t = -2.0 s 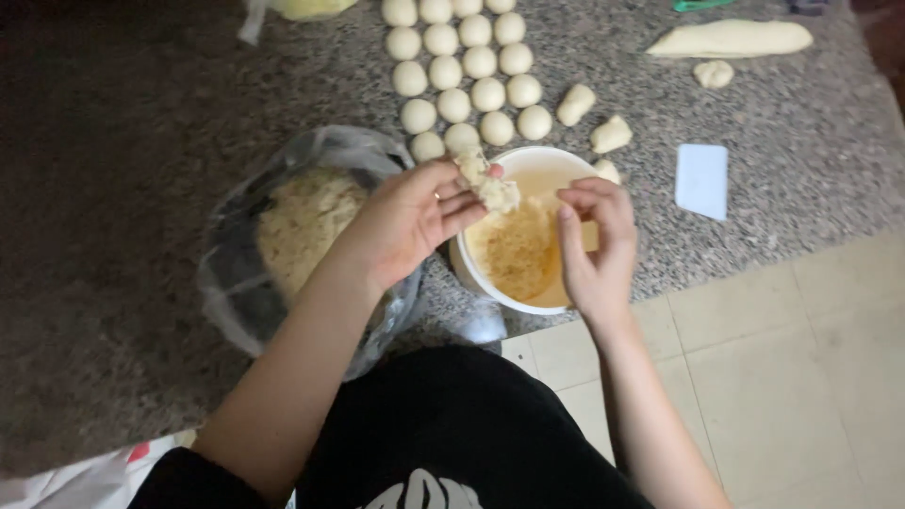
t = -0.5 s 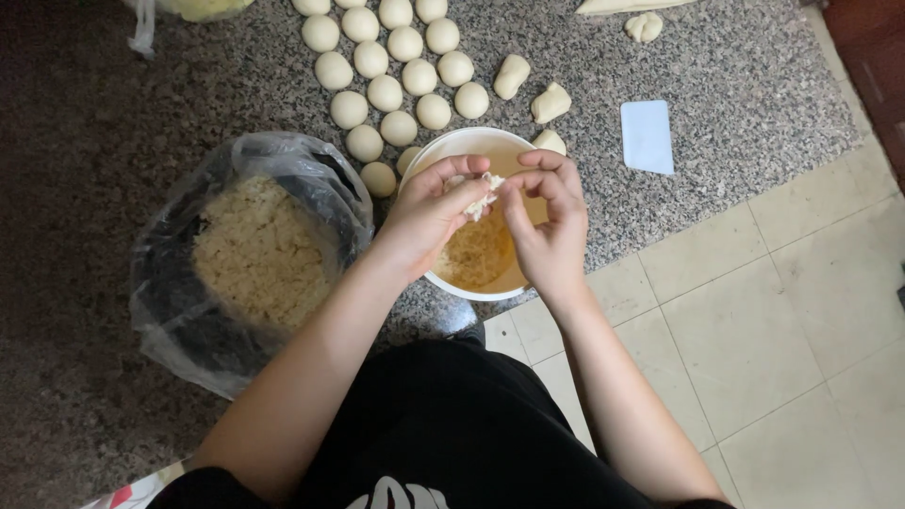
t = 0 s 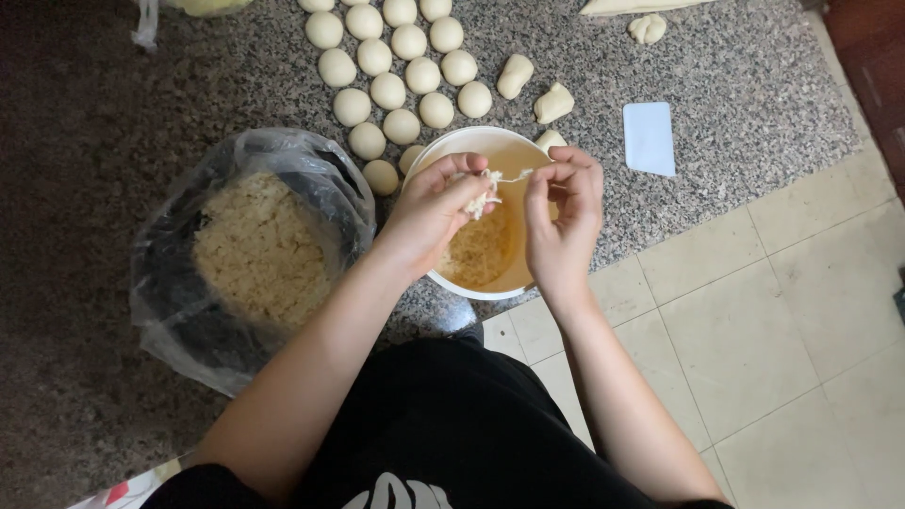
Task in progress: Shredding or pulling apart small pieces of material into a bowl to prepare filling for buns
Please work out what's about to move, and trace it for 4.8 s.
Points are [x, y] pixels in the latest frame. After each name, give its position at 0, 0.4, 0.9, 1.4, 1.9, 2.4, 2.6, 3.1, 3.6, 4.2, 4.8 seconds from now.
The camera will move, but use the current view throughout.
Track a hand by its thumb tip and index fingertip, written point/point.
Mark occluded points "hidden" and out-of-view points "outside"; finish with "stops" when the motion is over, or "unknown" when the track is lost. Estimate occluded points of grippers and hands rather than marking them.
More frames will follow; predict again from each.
clump of white stringy filling: [481, 192] [480, 198] [480, 199] [476, 201] [476, 195] [473, 206] [470, 203] [468, 205] [471, 209] [461, 195] [474, 196]
left hand: [491, 181]/[485, 167] [497, 190]/[496, 172] [496, 187]/[496, 168] [478, 168]/[488, 155] [489, 192]/[486, 154] [490, 188]/[492, 169] [488, 184]/[489, 166] [489, 185]/[486, 169] [483, 176]/[484, 160] [458, 157]/[471, 144] [476, 169]/[484, 151]
right hand: [541, 174]/[542, 178] [528, 177]/[522, 184] [505, 188]/[505, 188] [507, 183]/[513, 164] [537, 167]/[530, 169] [545, 166]/[535, 170] [538, 169]/[541, 163] [528, 176]/[524, 178] [500, 186]/[501, 179] [509, 187]/[509, 185] [491, 197]/[497, 191]

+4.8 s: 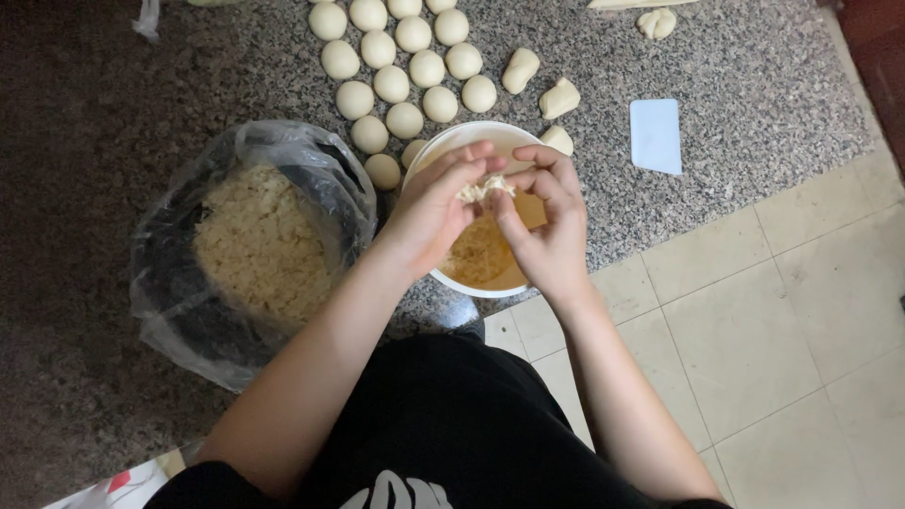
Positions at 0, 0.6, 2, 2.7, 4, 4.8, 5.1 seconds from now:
left hand: [483, 164]/[491, 146] [495, 182]/[501, 166] [505, 180]/[504, 174] [508, 181]/[510, 173] [499, 181]/[496, 177] [498, 185]/[496, 181] [489, 171]/[494, 164]
right hand: [498, 193]/[504, 186] [515, 185]/[511, 173] [525, 177]/[525, 179] [531, 172]/[530, 175] [541, 171]/[535, 171] [538, 168]/[531, 174] [550, 164]/[542, 166]

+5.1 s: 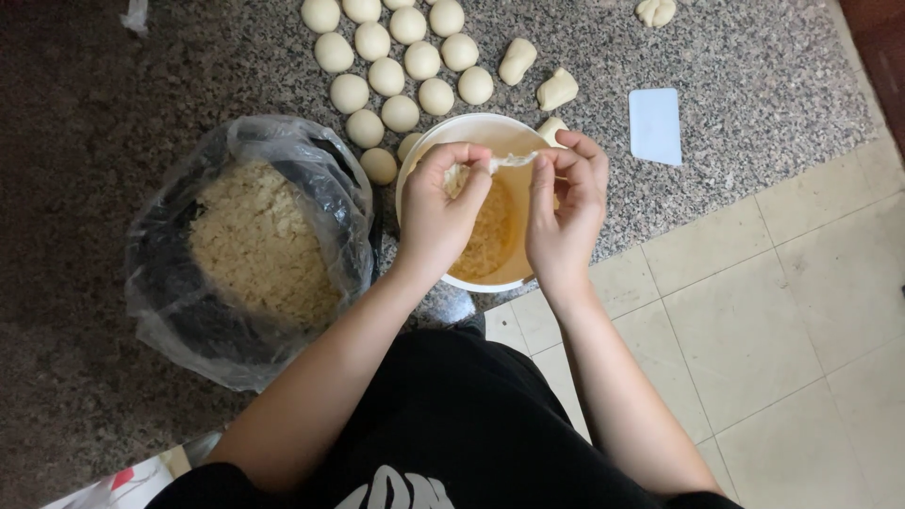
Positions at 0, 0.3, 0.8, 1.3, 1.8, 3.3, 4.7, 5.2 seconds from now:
left hand: [485, 165]/[490, 157] [475, 149]/[491, 145] [443, 134]/[478, 127] [493, 175]/[499, 141] [486, 162]/[491, 144] [470, 151]/[491, 137] [500, 163]/[511, 157] [493, 163]/[496, 165]
right hand: [547, 157]/[539, 160] [548, 156]/[528, 165] [501, 178]/[496, 167] [514, 168]/[512, 170] [548, 158]/[543, 166] [494, 180]/[496, 175] [524, 172]/[533, 157] [540, 165]/[541, 163]

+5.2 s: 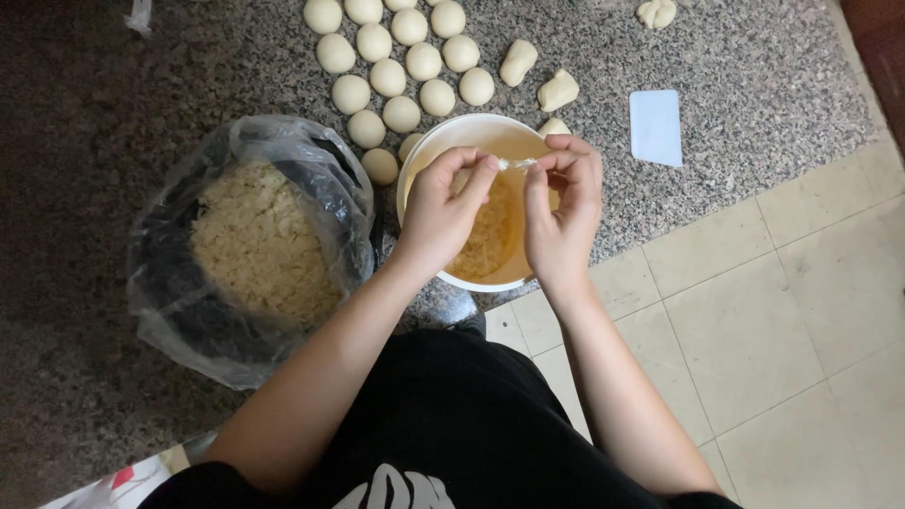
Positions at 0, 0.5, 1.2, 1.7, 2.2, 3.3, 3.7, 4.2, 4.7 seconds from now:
left hand: [494, 164]/[497, 167] [493, 161]/[497, 165] [456, 140]/[488, 133] [472, 178]/[490, 143] [459, 142]/[473, 121] [508, 178]/[507, 161] [498, 170]/[501, 163] [499, 161]/[502, 157] [490, 163]/[497, 158]
right hand: [540, 167]/[541, 164] [528, 170]/[530, 172] [481, 185]/[483, 183] [537, 164]/[540, 168] [488, 184]/[489, 181] [527, 159]/[523, 161] [561, 161]/[551, 158] [513, 168]/[516, 169] [527, 169]/[526, 172]

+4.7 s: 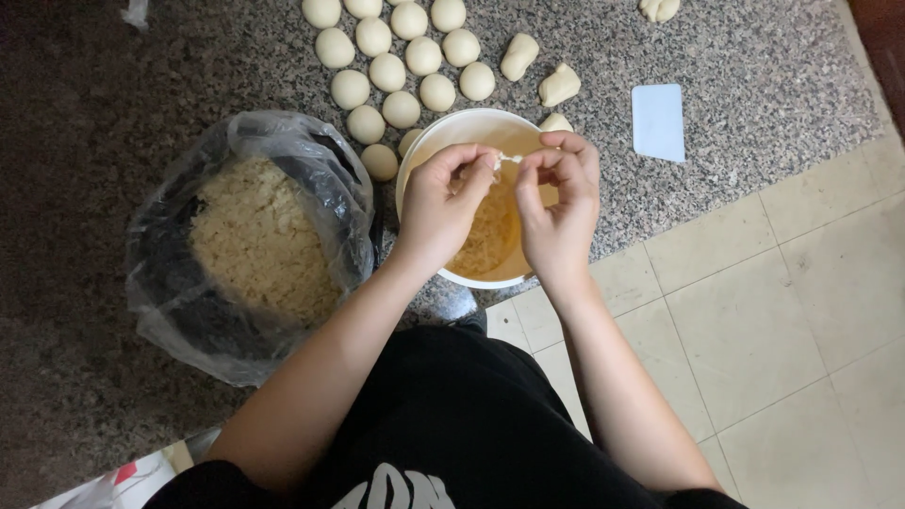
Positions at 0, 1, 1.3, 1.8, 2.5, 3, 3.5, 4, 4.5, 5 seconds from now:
left hand: [491, 159]/[497, 154] [477, 160]/[492, 133] [484, 164]/[494, 134] [475, 162]/[481, 139] [484, 164]/[493, 139] [490, 166]/[495, 166] [495, 178]/[500, 170] [508, 177]/[506, 174] [497, 173]/[498, 169] [494, 163]/[498, 159]
right hand: [528, 164]/[526, 168] [501, 170]/[507, 160] [514, 166]/[513, 174] [542, 164]/[545, 169] [512, 166]/[509, 166] [528, 161]/[524, 164] [534, 161]/[535, 164] [519, 167]/[516, 170] [511, 170]/[514, 170] [552, 162]/[558, 150]

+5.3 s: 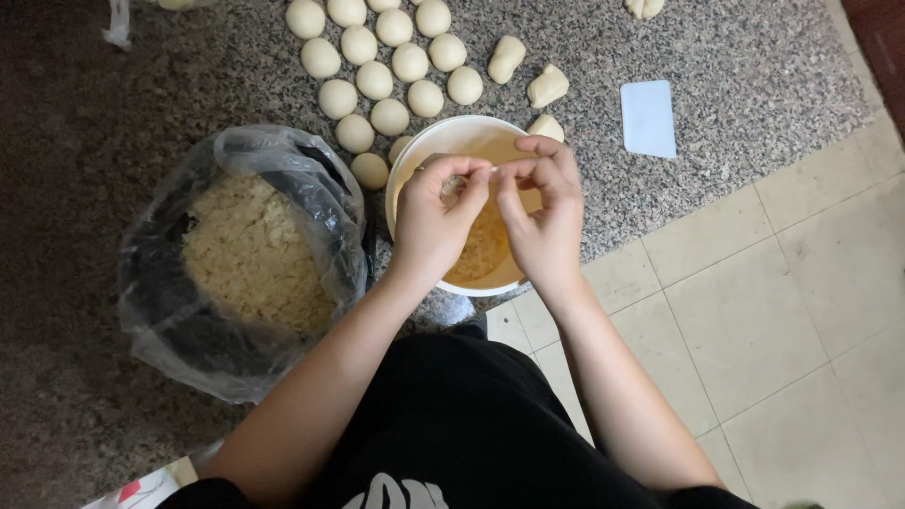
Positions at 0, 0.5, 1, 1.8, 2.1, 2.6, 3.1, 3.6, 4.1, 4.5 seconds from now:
clump of white stringy filling: [454, 184] [466, 186] [463, 191] [475, 172] [475, 171] [453, 184] [457, 188] [469, 175] [483, 169] [481, 166]
left hand: [490, 176]/[491, 170] [432, 143]/[468, 136] [436, 147]/[454, 119] [479, 179]/[478, 143] [477, 180]/[477, 143] [480, 165]/[475, 144] [422, 144]/[443, 127] [464, 178]/[465, 137] [475, 168]/[482, 155] [471, 164]/[479, 152]
right hand: [503, 172]/[502, 172] [511, 172]/[503, 162] [480, 183]/[481, 176] [523, 157]/[517, 151] [495, 170]/[496, 166] [505, 165]/[523, 161] [467, 193]/[476, 188] [484, 182]/[491, 183] [511, 169]/[510, 172] [534, 160]/[537, 161]

